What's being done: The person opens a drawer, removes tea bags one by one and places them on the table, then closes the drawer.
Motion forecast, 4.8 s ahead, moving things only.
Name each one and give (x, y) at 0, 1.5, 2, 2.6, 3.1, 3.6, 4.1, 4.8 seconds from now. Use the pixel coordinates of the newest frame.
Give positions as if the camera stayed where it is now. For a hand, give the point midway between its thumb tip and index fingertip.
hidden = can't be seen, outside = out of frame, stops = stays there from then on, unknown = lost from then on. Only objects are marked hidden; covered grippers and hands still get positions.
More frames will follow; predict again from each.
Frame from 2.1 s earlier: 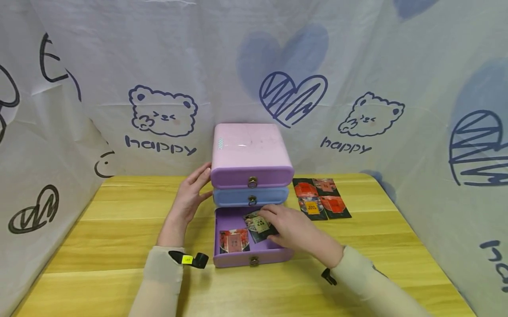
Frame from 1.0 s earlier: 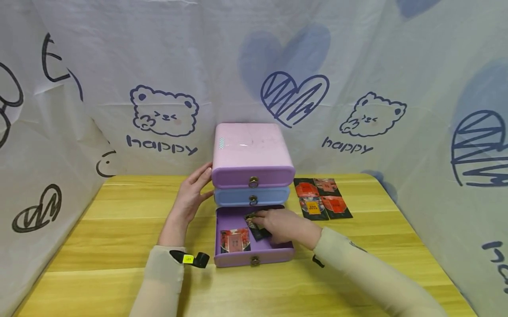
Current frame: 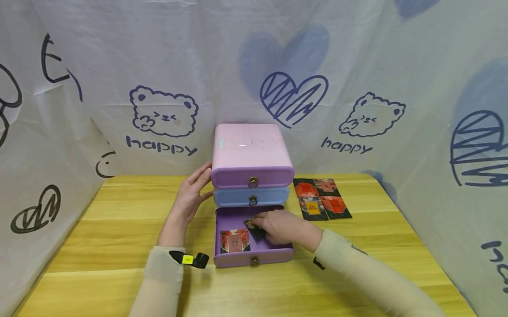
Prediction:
pale green and black tea bag: (257, 227) (260, 226) (268, 221) (289, 218) (310, 217) (318, 224) (318, 231) (316, 233)
right hand: (256, 223) (260, 221) (271, 218) (294, 216) (312, 217) (318, 223) (319, 227) (315, 230)

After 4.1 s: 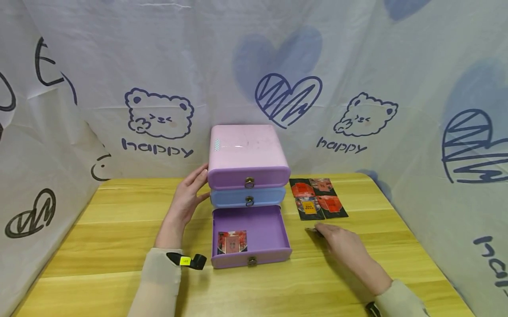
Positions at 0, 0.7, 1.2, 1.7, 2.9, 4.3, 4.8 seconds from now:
right hand: (316, 226) (312, 230) (307, 232) (306, 233) (286, 214) (239, 235) (235, 241)

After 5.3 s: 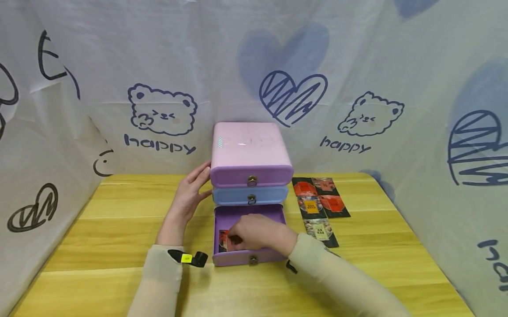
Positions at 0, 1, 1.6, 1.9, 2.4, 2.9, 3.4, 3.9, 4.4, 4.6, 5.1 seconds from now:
pinkish red and black tea bag: (233, 240) (232, 240) (232, 239) (232, 239) (231, 239) (230, 238) (230, 235) (229, 228) (233, 229) (236, 227) (249, 222)
right hand: (234, 242) (238, 238) (233, 234) (234, 237) (233, 240) (232, 236) (233, 230) (233, 223) (239, 223) (241, 222) (252, 220)

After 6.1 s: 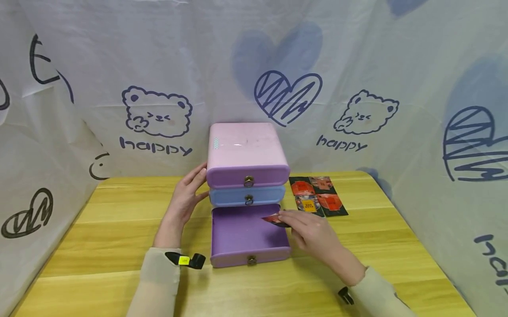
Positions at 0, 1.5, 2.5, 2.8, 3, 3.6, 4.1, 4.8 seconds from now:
pinkish red and black tea bag: (276, 220) (326, 221) (343, 226) (344, 228) stops
right hand: (283, 218) (327, 219) (345, 224) (343, 226) (344, 227) (339, 233) (337, 232) (336, 229)

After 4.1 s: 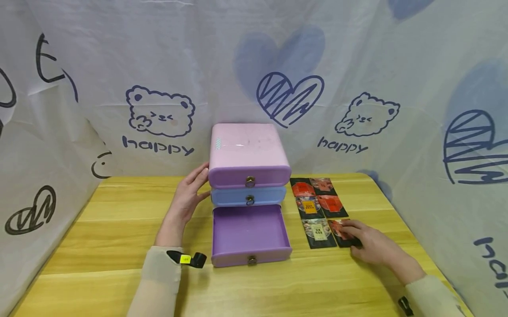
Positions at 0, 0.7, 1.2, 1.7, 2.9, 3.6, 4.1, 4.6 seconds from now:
right hand: (338, 233) (336, 230) (324, 220) (300, 221) (248, 260) stops

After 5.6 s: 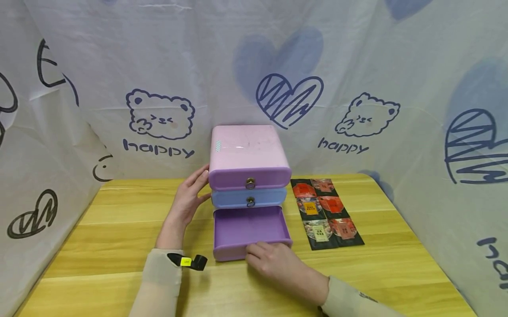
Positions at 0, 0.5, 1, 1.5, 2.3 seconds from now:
purple plastic drawer: (252, 238) (251, 233) (251, 228) (249, 224) hidden
right hand: (249, 252) (246, 247) (245, 239) (244, 231) unknown

